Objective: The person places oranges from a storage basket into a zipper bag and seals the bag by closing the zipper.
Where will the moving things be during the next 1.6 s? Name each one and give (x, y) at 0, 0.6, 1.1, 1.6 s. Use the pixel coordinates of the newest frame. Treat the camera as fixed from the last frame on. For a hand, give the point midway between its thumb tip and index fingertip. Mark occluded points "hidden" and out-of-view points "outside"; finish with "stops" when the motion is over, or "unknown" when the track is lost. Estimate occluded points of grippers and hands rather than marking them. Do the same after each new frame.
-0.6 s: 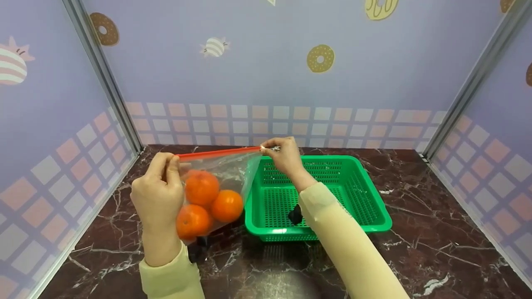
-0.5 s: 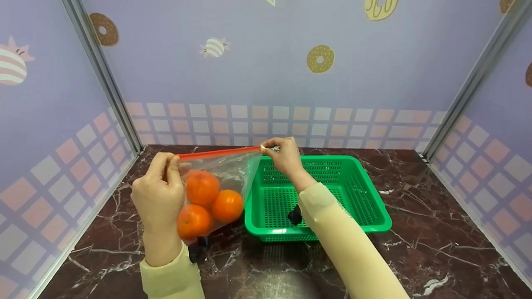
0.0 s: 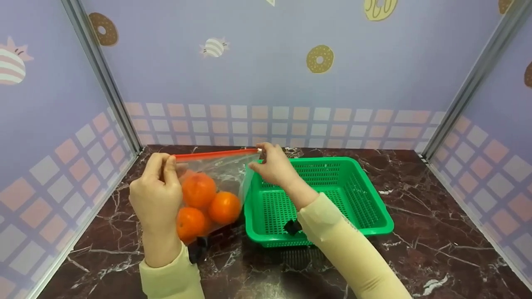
clear zipper bag with oranges: (210, 194) (213, 194) (191, 189) hidden
left hand: (170, 156) (198, 160) (216, 164) unknown
right hand: (249, 151) (207, 199) (212, 188) unknown

